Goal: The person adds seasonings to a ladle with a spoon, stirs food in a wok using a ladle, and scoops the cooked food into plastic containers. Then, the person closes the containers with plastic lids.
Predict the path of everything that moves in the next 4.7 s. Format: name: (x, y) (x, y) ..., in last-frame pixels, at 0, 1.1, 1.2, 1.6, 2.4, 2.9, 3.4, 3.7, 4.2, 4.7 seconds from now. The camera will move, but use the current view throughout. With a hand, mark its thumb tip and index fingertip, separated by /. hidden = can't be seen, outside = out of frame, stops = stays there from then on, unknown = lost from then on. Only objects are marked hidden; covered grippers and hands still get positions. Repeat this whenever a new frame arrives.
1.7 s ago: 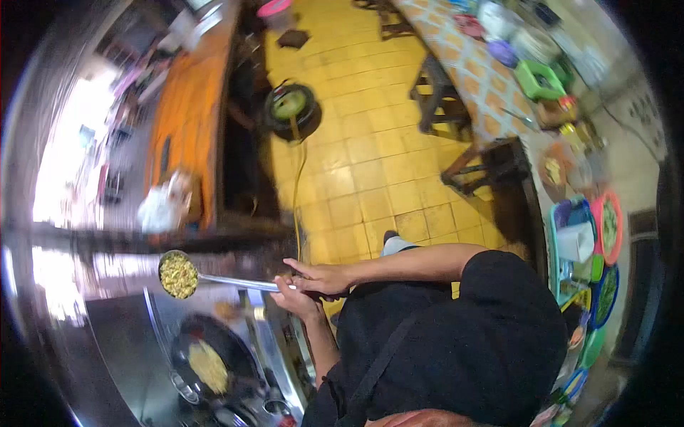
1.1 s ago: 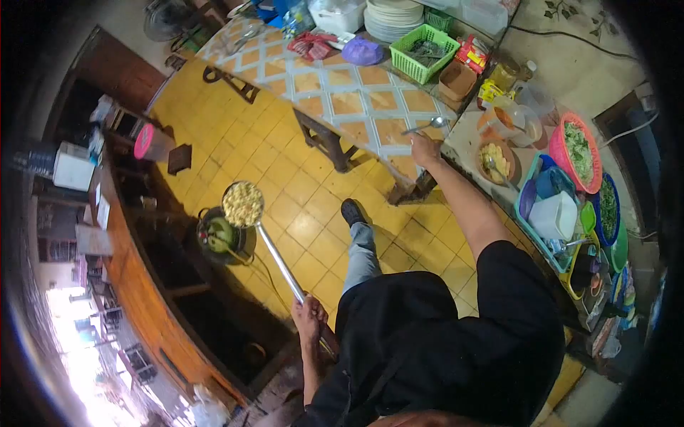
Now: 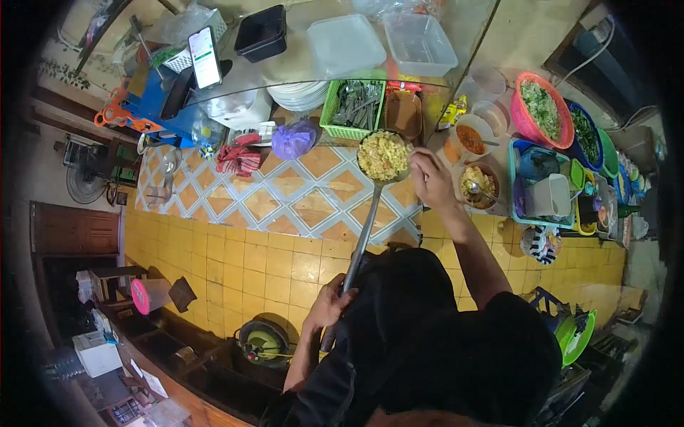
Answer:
long-handled metal ladle: (369, 219) (391, 222) (394, 224) (402, 226) (385, 223) (382, 224) (384, 224) (387, 229) (398, 224) (401, 222)
metal tablespoon: (410, 158) (455, 168) (461, 168) (505, 177) (514, 350) (510, 360) (511, 389) (466, 178) (439, 170) (458, 180)
left hand: (355, 291)/(352, 282) (373, 300)/(369, 292) (373, 301)/(370, 292) (377, 305)/(374, 299) (368, 294)/(366, 292) (366, 295)/(363, 293) (367, 295)/(365, 292) (368, 296)/(365, 290) (374, 299)/(369, 289) (376, 297)/(372, 287)
right hand: (417, 166)/(416, 160) (459, 165)/(455, 163) (466, 168)/(462, 167) (534, 177)/(528, 171) (582, 309)/(582, 292) (577, 326)/(577, 306) (586, 281)/(577, 279) (483, 177)/(485, 175) (441, 172)/(446, 170) (469, 185)/(466, 183)

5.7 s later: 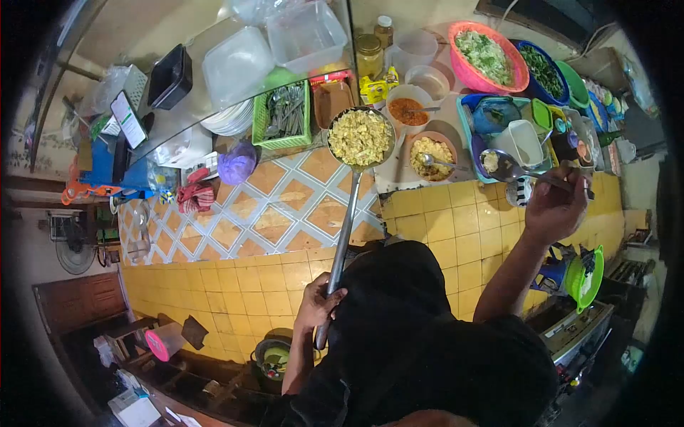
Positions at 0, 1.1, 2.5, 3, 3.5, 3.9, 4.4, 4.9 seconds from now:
long-handled metal ladle: (351, 208) (330, 233) (489, 160) (485, 175) (492, 183) (492, 188) (494, 190) (503, 188)
metal tablespoon: (529, 174) (350, 203) stops
small metal seasoning spoon: hidden hidden hidden (530, 143) (537, 156) (534, 153) (541, 143) (541, 121)
left hand: (346, 290)/(340, 288) (337, 304)/(330, 304) (509, 222)/(504, 224) (504, 238)/(498, 240) (509, 245)/(502, 247) (506, 251)/(498, 251) (508, 255)/(496, 254) (514, 252)/(502, 247)
right hand: (584, 183)/(573, 175) (362, 211)/(368, 202) (552, 144)/(552, 141) (530, 152)/(529, 148) (552, 151)/(546, 151) (554, 147)/(548, 147) (564, 138)/(556, 138) (559, 128)/(551, 122)

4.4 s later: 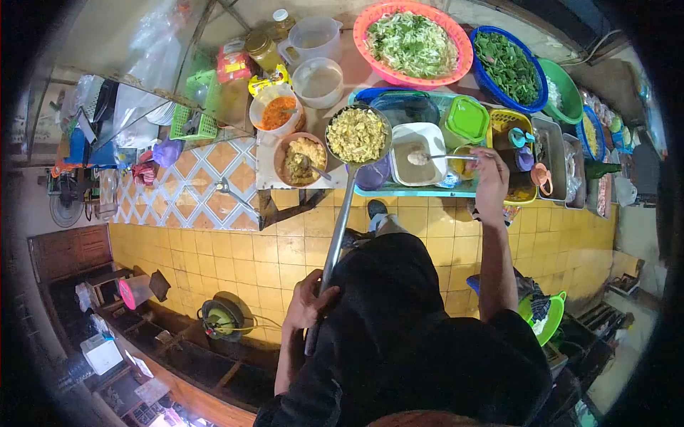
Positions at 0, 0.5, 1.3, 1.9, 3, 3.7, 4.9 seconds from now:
long-handled metal ladle: (345, 208) (354, 208) (347, 205) (343, 207) (339, 206) (285, 380) outside
small metal seasoning spoon: (440, 157) (419, 125) (419, 167) (436, 170) hidden hidden hidden
left hand: (336, 288)/(329, 280) (340, 288)/(335, 276) (336, 284)/(333, 274) (333, 283)/(329, 277) (338, 289)/(333, 283) (317, 368)/(317, 365) (440, 420)/(440, 415)
right hand: (485, 154)/(473, 152) (454, 138)/(444, 128) (425, 168)/(423, 163) (470, 159)/(462, 160) (447, 148)/(448, 133) (352, 384)/(347, 382) outside

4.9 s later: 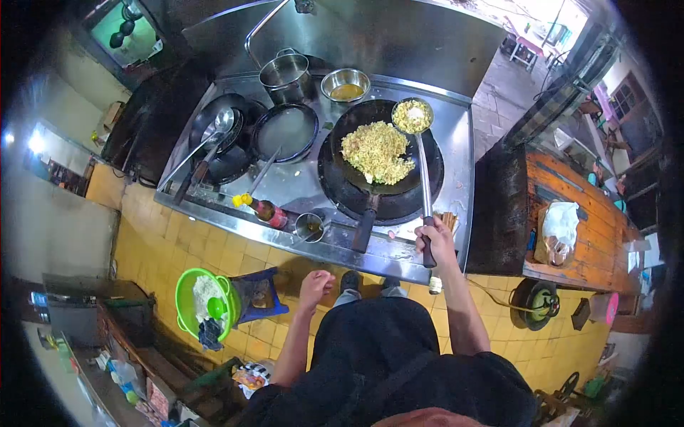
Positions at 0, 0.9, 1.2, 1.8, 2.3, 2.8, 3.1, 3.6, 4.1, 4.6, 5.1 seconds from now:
long-handled metal ladle: (423, 169) (390, 166) (383, 166) (385, 184) (384, 202) (400, 219) (397, 214) (410, 174) (402, 183) (387, 191) (394, 215)
black wok with fried rice: (376, 152) (376, 152) (376, 152) (379, 158) (375, 170) (382, 163) (381, 165) (382, 153) (381, 149) (380, 152) (378, 181)
left hand: (326, 273)/(327, 274) (339, 248)/(340, 249) (356, 247)/(354, 245) (391, 227)/(389, 233) (390, 264)/(388, 273) (374, 230)/(371, 239) (383, 240)/(378, 250) (379, 230)/(377, 235) (378, 227)/(376, 230) (384, 223)/(382, 231) (393, 284)/(390, 291)
right hand: (422, 228)/(422, 220) (410, 237)/(419, 215) (395, 234)/(401, 220) (430, 243)/(435, 229) (434, 259)/(435, 238) (435, 282)/(433, 263) (438, 275)/(436, 255) (435, 255)/(443, 229) (407, 234)/(411, 227) (414, 248)/(417, 229) (435, 280)/(439, 256)

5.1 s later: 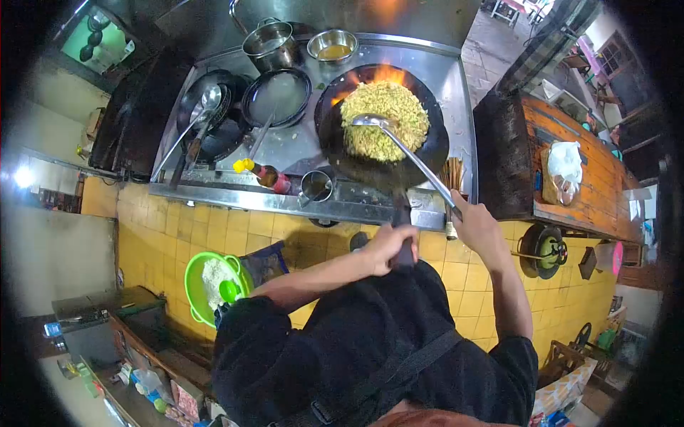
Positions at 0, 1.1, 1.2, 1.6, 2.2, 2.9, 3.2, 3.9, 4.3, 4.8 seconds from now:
long-handled metal ladle: (408, 154) (410, 143) (416, 164) (423, 167) (423, 167) (423, 167) (423, 167) (423, 167) (404, 149) (426, 114)
black wok with fried rice: (383, 127) (379, 106) (381, 108) (378, 100) stops
left hand: (415, 227)/(413, 235) (379, 171)/(379, 176) (380, 171)/(382, 177) (373, 169)/(375, 178) (479, 286)/(471, 290) (484, 300)/(477, 301) (466, 303)/(459, 305) (372, 284)/(370, 282) (353, 269)/(350, 265) (319, 269)/(316, 268)
right hand: (458, 219)/(457, 194) (413, 197)/(420, 180) (417, 228)/(423, 214) (477, 375)/(476, 375) outside outside unknown

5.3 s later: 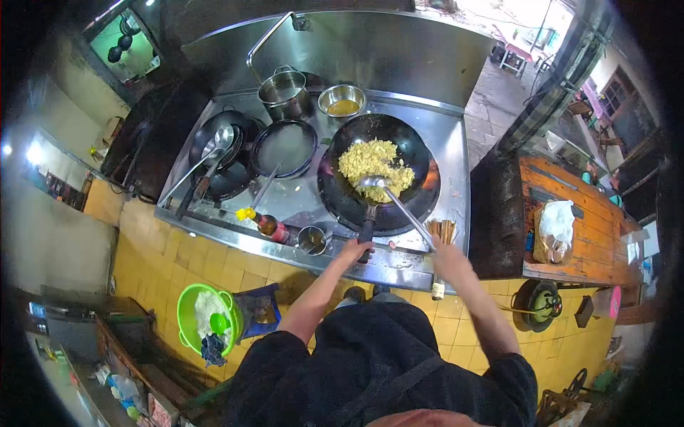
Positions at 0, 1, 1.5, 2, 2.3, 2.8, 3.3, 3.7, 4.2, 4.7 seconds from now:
long-handled metal ladle: (401, 206) (398, 216) (398, 221) (402, 228) (402, 224) (403, 220) (400, 227) stops
black wok with fried rice: (378, 160) (380, 179) (380, 186) (380, 175) (382, 177) (380, 181) stops
left hand: (373, 243)/(370, 247) (387, 271)/(385, 275) (397, 286)/(395, 291) (379, 243)/(378, 253) (384, 254)/(382, 262) (388, 264)/(387, 272) (396, 284)/(394, 291) (395, 277)/(392, 285) (380, 240)/(378, 251) (383, 278)/(381, 280)
right hand: (437, 254)/(438, 237) (436, 275)/(440, 257) (435, 283)/(439, 263) (435, 286)/(435, 268) (439, 279)/(439, 265) (435, 282)/(439, 260) (438, 287)/(436, 270) (434, 289)/(434, 267) (428, 296)/(431, 276) (426, 293)/(429, 275)

